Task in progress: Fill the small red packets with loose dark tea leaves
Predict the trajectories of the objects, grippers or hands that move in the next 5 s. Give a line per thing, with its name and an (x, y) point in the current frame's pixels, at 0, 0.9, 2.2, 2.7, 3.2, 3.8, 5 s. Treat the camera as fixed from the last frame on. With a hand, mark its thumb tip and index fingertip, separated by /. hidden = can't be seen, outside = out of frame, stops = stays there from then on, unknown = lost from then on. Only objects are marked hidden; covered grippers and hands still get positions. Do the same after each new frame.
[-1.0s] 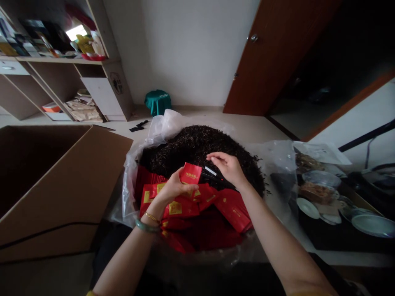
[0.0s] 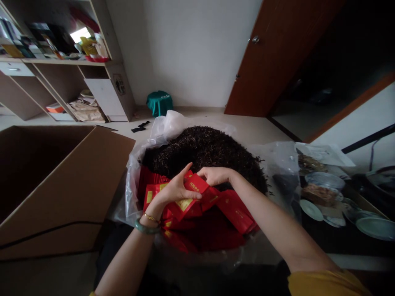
red tea packet with gold label: (193, 187) (192, 184) (186, 183) (192, 176) (193, 179) stops
left hand: (201, 199)/(191, 163) (198, 192)/(189, 157) (196, 180)/(171, 158) (203, 183)/(196, 172) (193, 171)/(195, 172) (205, 189)/(196, 180) (205, 184)/(201, 180)
right hand: (200, 195)/(194, 192) (195, 182)/(191, 179) (190, 180)/(188, 181) (193, 171)/(197, 174) (193, 165)/(196, 167) (197, 177)/(203, 179) (188, 172)/(194, 176)

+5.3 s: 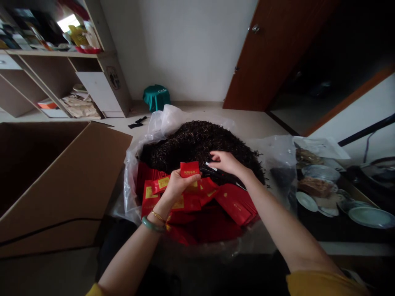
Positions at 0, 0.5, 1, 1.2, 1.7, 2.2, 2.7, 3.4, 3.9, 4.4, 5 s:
red tea packet with gold label: (189, 175) (190, 175) (193, 180) (193, 181) (194, 181) (194, 182) (193, 178) (193, 183) (183, 189) (182, 201) (185, 205)
black handheld heat sealer: (214, 170) (214, 167) (200, 168) (198, 167) (201, 169) (200, 169) (208, 161) (210, 167) (212, 172) (218, 174) (218, 174)
red tea packet with gold label: hidden hidden hidden hidden hidden hidden hidden hidden (234, 203) (236, 199) (220, 175)
left hand: (202, 176)/(198, 172) (202, 177)/(198, 173) (205, 182)/(201, 178) (205, 182)/(201, 180) (205, 183)/(202, 178) (205, 183)/(202, 179) (199, 170)/(198, 170) (192, 166)/(191, 177) (193, 169)/(185, 182) (198, 183)/(197, 184) (207, 174)/(205, 166)
right hand: (207, 167)/(206, 158) (216, 173)/(215, 163) (203, 175)/(197, 166) (201, 171)/(196, 167) (204, 175)/(198, 167) (204, 174)/(198, 169) (208, 168)/(205, 160) (189, 169)/(194, 169) (210, 169)/(207, 173) (229, 211)/(226, 199) (226, 174)/(221, 174)

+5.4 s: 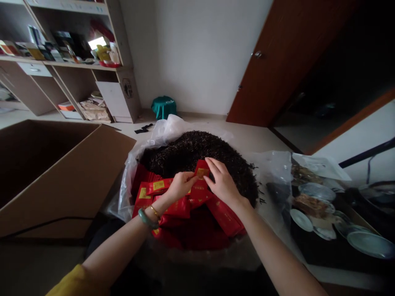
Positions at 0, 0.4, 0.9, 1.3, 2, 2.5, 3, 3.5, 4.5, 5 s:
red tea packet with gold label: (202, 173) (198, 168) (189, 168) (197, 166) (190, 166) (197, 166) (195, 167) (193, 169) (195, 178) (191, 178)
left hand: (199, 176)/(191, 185) (194, 172)/(191, 182) (190, 168)/(187, 166) (194, 173)/(194, 177) (191, 169)/(191, 170) (194, 170)/(195, 176) (185, 163)/(190, 161) (182, 161)/(189, 161) (189, 182)/(196, 169) (186, 183)/(192, 171)
right hand: (206, 174)/(203, 156) (203, 166)/(198, 155) (198, 175)/(195, 171) (206, 164)/(205, 151) (205, 165)/(202, 154) (208, 160)/(211, 166) (198, 167)/(196, 166) (197, 171)/(188, 170) (196, 165)/(181, 174) (198, 162)/(181, 175)

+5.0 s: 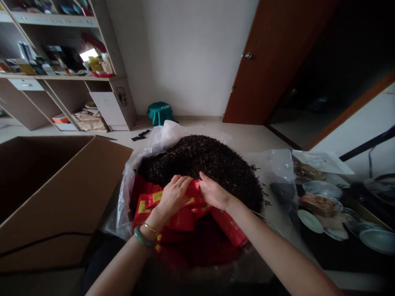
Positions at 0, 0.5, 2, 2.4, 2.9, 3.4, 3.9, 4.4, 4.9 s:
red tea packet with gold label: (192, 189) (185, 183) (175, 173) (175, 174) (174, 173) (173, 174) (174, 173) (171, 175) (183, 173)
left hand: (186, 193)/(192, 180) (185, 188)/(187, 175) (178, 179)/(174, 168) (178, 178)/(173, 167) (178, 175)/(171, 163) (179, 176)/(173, 164) (178, 176)/(171, 166) (178, 175)/(167, 164) (188, 182)/(184, 176)
right hand: (198, 171)/(180, 186) (205, 165)/(195, 177) (186, 167)/(177, 163) (179, 167)/(168, 159) (195, 164)/(191, 161) (203, 173)/(197, 168) (174, 160)/(173, 156) (174, 172)/(173, 157) (187, 163)/(185, 160)

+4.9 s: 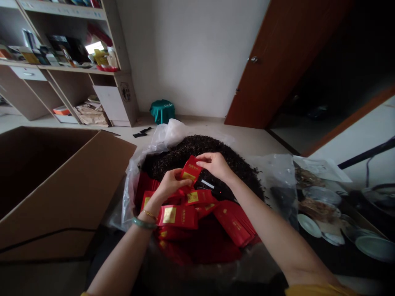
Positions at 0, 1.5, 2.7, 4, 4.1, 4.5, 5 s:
black handheld heat sealer: (212, 187) (212, 187) (218, 173) (209, 181) (209, 180) (211, 181) (212, 173)
red tea packet with gold label: (190, 172) (187, 179) (193, 179) (202, 193) (203, 193) stops
left hand: (196, 181)/(190, 175) (198, 184)/(193, 179) (200, 185)/(194, 180) (208, 198)/(202, 191) (207, 198)/(201, 191) (208, 194)/(202, 190) (203, 182)/(196, 186)
right hand: (195, 163)/(192, 160) (184, 164)/(185, 168) (215, 179)/(213, 171) (207, 186)/(203, 180) (207, 185)/(202, 180) (207, 184)/(202, 179) (203, 185)/(206, 165)

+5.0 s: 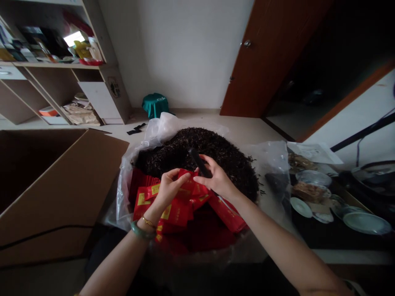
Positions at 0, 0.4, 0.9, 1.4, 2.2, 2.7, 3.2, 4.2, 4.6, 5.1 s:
black handheld heat sealer: (201, 164) (205, 163) (216, 171) (214, 174) (214, 174) (214, 174) (214, 174) hidden hidden hidden
red tea packet with gold label: (186, 182) (189, 186) (179, 187) (181, 188) (180, 188) (180, 188) (180, 188) hidden hidden hidden
red tea packet with gold label: (195, 190) (195, 190) (195, 190) (195, 190) (195, 190) (204, 186) (195, 198) stops
red tea packet with gold label: hidden hidden (228, 210) (228, 210) (228, 210) (228, 210) (226, 210) (184, 177) (179, 163) (176, 165)
left hand: (193, 174)/(188, 179) (191, 171)/(184, 184) (183, 175)/(181, 180) (187, 181)/(184, 187) (184, 181)/(184, 184) (185, 181)/(184, 188) (189, 194)/(189, 200) (188, 178)/(189, 176) (177, 165)/(176, 165) (178, 165)/(177, 165)
right hand: (193, 177)/(197, 157) (193, 177)/(194, 168) (215, 180)/(217, 170) (214, 199)/(216, 195) (214, 190)/(211, 194) (218, 181)/(217, 181) (221, 210)/(220, 203) (197, 172)/(193, 172) (195, 164)/(195, 152) (189, 161)/(190, 160)

